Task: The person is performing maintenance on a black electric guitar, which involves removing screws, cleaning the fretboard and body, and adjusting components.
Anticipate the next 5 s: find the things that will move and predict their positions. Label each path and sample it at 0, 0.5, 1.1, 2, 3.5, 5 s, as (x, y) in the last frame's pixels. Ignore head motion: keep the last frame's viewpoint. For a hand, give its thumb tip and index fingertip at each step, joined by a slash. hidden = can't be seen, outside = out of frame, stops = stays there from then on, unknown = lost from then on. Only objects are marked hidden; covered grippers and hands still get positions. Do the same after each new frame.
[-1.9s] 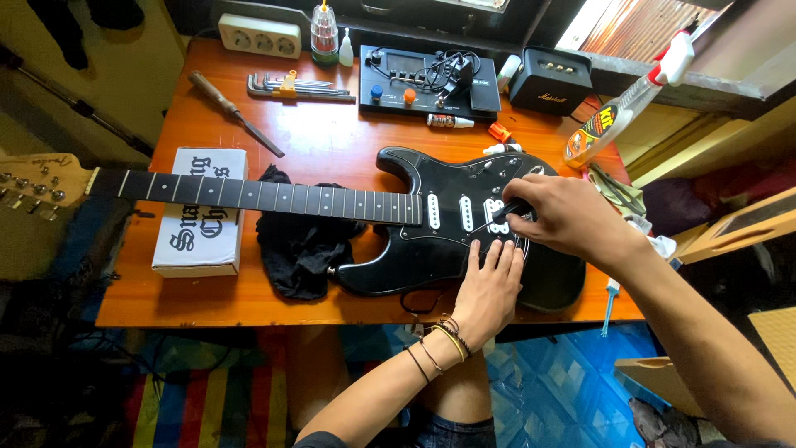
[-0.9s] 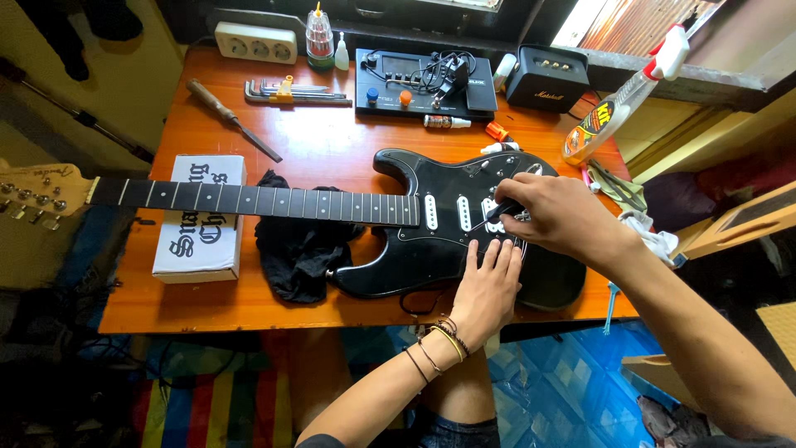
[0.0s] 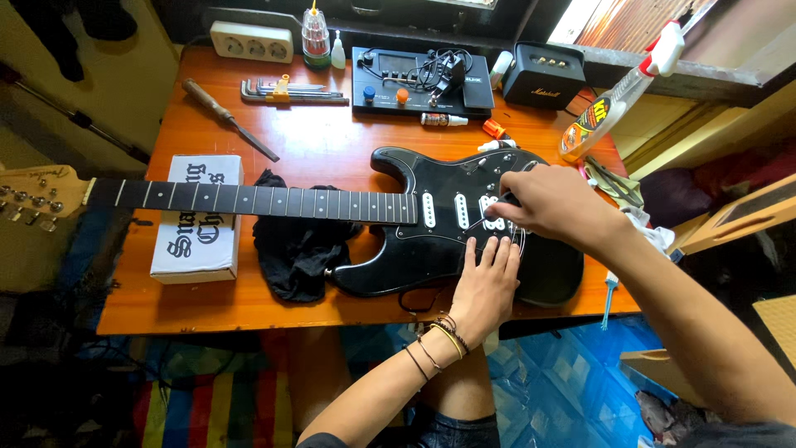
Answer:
right hand: (495, 203)/(510, 199) (484, 193)/(507, 192) (487, 196)/(519, 201) (484, 189)/(518, 196) (491, 204)/(528, 203) (485, 203)/(520, 210)

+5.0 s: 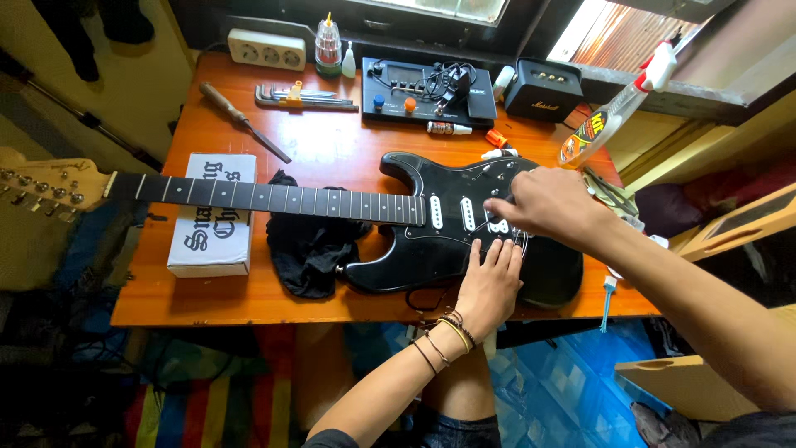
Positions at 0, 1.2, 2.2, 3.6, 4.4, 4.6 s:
black-handled screwdriver: (498, 214) (501, 209) (499, 206) (461, 203) stops
right hand: (493, 204)/(526, 211) (495, 208)/(514, 202) (491, 196)/(514, 202) (471, 201)/(458, 183) (468, 209)/(476, 193) (451, 192)/(482, 200)

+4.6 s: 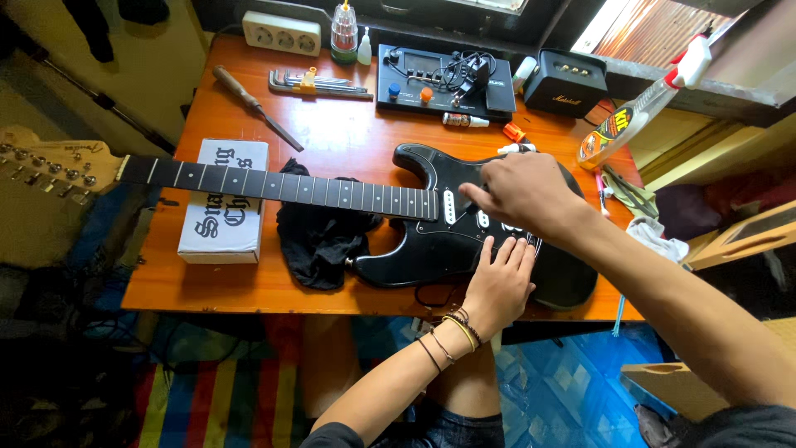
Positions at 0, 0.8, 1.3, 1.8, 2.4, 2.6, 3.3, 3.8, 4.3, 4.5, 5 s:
right hand: (466, 189)/(498, 198) (469, 188)/(498, 190) (473, 203)/(491, 183) (473, 200)/(493, 190) (470, 188)/(499, 190) (478, 205)/(484, 191) (474, 202)/(480, 192) (476, 204)/(495, 197) (475, 200)/(492, 193) (477, 193)/(504, 202) (472, 206)/(500, 205)

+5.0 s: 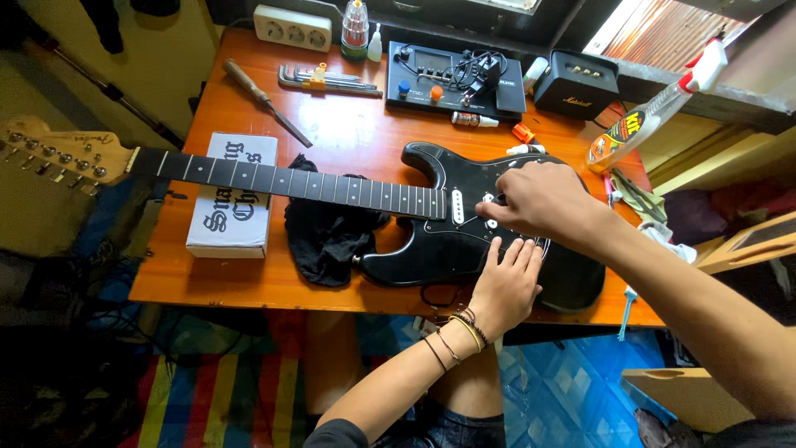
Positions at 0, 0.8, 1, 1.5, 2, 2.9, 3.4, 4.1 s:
black-handled screwdriver: (488, 208) (490, 205) (484, 210) (492, 203) (490, 164) stops
left hand: (540, 287)/(540, 248) (541, 288)/(540, 249) (541, 288)/(541, 249) (540, 289)/(540, 248) (539, 289)/(540, 248) (539, 288)/(540, 246) (512, 276)/(515, 229) (490, 267)/(477, 223)
right hand: (482, 206)/(510, 206) (494, 210)/(503, 194) (483, 193)/(508, 201) (487, 193)/(510, 195) (495, 156)/(501, 153) (486, 159)/(490, 149) (488, 167)/(490, 155) (489, 162)/(483, 146)

